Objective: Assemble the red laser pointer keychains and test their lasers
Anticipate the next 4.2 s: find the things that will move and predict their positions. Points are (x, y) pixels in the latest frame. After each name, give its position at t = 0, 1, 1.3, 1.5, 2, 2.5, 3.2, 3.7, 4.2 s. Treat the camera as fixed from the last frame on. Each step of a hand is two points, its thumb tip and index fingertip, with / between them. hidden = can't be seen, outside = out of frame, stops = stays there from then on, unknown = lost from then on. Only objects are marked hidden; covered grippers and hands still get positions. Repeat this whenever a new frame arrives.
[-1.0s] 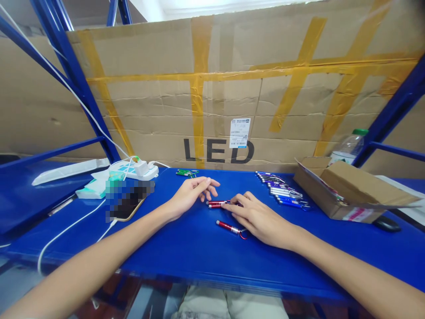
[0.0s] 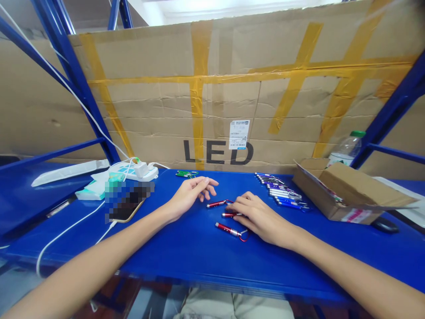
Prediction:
red laser pointer keychain: (231, 215) (237, 202) (239, 206) (239, 208) (239, 213) (240, 210) (243, 201) (240, 206) (237, 214)
left hand: (212, 177)/(218, 185) (197, 165)/(211, 173) (194, 163)/(210, 173) (193, 163)/(211, 173) (190, 161)/(212, 169) (189, 161)/(212, 168) (187, 161)/(210, 167) (188, 161)/(211, 169) (189, 162)/(213, 170)
right hand: (233, 215)/(226, 215) (235, 203)/(233, 207) (236, 206)/(236, 211) (235, 208)/(236, 213) (236, 213)/(236, 217) (237, 211)/(236, 214) (239, 201)/(235, 201) (237, 208)/(235, 210) (233, 214)/(230, 218)

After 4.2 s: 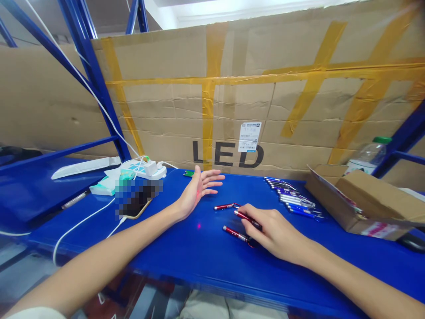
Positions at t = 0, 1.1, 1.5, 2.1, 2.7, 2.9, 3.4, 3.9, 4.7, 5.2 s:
red laser pointer keychain: (246, 218) (248, 223) (250, 215) (247, 222) (254, 206) (250, 215) (248, 219) (252, 212) stops
left hand: (199, 163)/(222, 172) (200, 162)/(224, 174) (199, 161)/(224, 174) (201, 161)/(225, 174) (202, 162)/(226, 176) (203, 162)/(227, 176) (205, 164)/(229, 178) stops
right hand: (243, 219)/(239, 222) (243, 223)/(239, 227) (247, 215)/(244, 218) (245, 221)/(242, 224) (249, 208)/(249, 214) (245, 215)/(244, 220) (244, 217)/(240, 220) (247, 212)/(246, 216) (246, 217)/(245, 221) (248, 213)/(248, 218)

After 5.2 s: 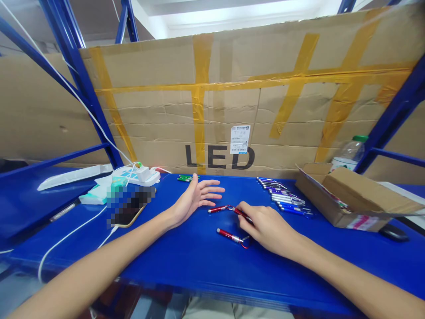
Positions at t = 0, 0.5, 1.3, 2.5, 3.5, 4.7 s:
right hand: (241, 215)/(241, 220) (238, 215)/(239, 220) (239, 213)/(233, 214) (238, 216)/(231, 216) (238, 216)/(230, 213) (238, 216)/(231, 213)

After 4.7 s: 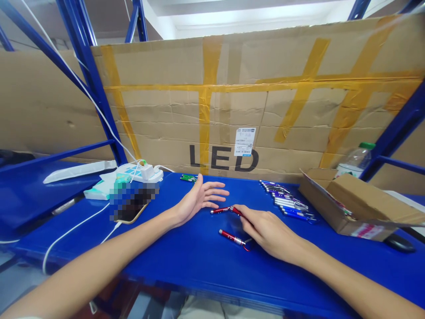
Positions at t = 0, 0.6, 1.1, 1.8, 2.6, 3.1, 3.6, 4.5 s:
red laser pointer keychain: (240, 214) (237, 223) (238, 223) (239, 218) (239, 220) (231, 231) stops
red laser pointer keychain: (220, 211) (220, 211) (220, 211) (220, 211) (220, 211) (220, 211) (225, 210) (237, 214)
right hand: (241, 218)/(233, 214) (238, 228)/(230, 230) (240, 230)/(231, 230) (241, 224)/(230, 219) (239, 225)/(234, 223) (235, 227)/(231, 230) (234, 220)/(226, 214) (241, 215)/(238, 217)

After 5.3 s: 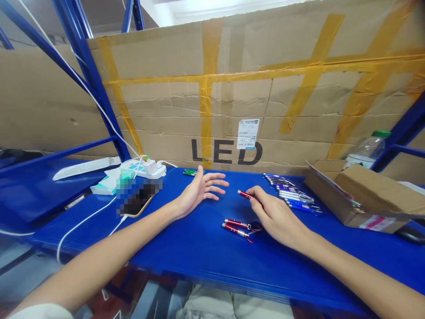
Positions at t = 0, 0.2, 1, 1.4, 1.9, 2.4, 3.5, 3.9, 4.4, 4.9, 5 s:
red laser pointer keychain: (247, 196) (248, 199) (247, 202) (247, 202) (245, 206) (250, 197) (244, 209) (252, 196) (254, 195) (251, 197) (251, 198)
right hand: (249, 197)/(245, 199) (245, 197)/(250, 205) (244, 204)/(239, 205) (245, 203)/(240, 203) (244, 207)/(238, 209) (248, 199)/(241, 197) (243, 210)/(235, 210) (249, 198)/(243, 196) (251, 196)/(245, 195) (249, 200)/(242, 197) (249, 199)/(241, 197)

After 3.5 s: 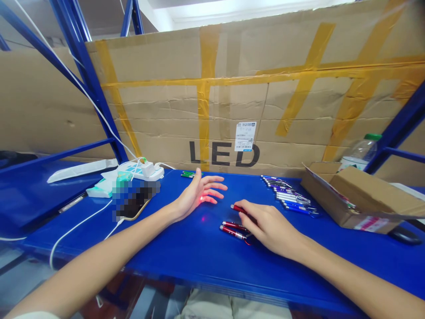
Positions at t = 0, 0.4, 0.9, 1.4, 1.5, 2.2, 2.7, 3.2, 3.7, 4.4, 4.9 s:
red laser pointer keychain: (242, 211) (250, 199) (251, 197) (249, 199) (249, 200) (248, 201) (247, 203) (246, 206) (253, 198) (246, 207) (244, 210)
left hand: (202, 165)/(225, 180) (202, 166)/(225, 181) (202, 166)/(224, 182) (203, 166)/(226, 183) (207, 168)/(226, 184) (216, 188)/(228, 186) (212, 174)/(227, 177) (204, 167)/(227, 178) (203, 166)/(226, 178) stops
right hand: (240, 213)/(233, 212) (247, 201)/(241, 199) (249, 198)/(243, 197) (247, 202)/(240, 199) (247, 202)/(239, 199) (246, 204)/(238, 201) (244, 204)/(238, 202) (243, 208)/(236, 207) (249, 199)/(243, 199) (244, 209)/(237, 210) (242, 212)/(235, 212)

